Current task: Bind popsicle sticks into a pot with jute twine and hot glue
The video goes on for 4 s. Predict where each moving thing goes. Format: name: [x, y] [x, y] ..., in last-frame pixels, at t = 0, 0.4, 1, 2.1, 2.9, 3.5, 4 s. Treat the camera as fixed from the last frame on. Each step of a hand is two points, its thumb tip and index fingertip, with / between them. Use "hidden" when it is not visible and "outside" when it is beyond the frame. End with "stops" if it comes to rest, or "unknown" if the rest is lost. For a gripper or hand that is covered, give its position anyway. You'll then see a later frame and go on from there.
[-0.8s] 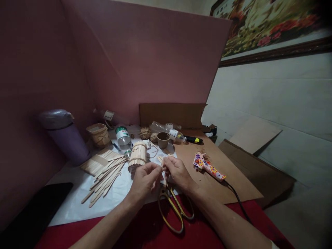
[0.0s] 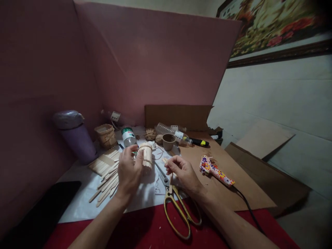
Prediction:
popsicle stick pot bound with twine: [145, 156] [145, 156] [159, 166] [158, 168] [156, 166] [158, 169] [157, 171]
left hand: [144, 152]/[142, 151] [149, 156]/[142, 153] [161, 169]/[159, 150] [163, 161]/[159, 155] [160, 159]/[156, 154] [159, 160]/[159, 159] [161, 162]/[161, 159]
right hand: [167, 161]/[168, 167] [154, 157]/[157, 162] [166, 157]/[168, 164] [165, 161]/[165, 164] stops

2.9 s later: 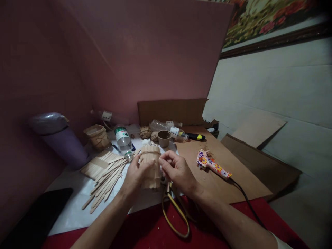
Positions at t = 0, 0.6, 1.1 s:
left hand: [154, 158]/[150, 153] [154, 160]/[153, 158] [155, 161]/[155, 157]

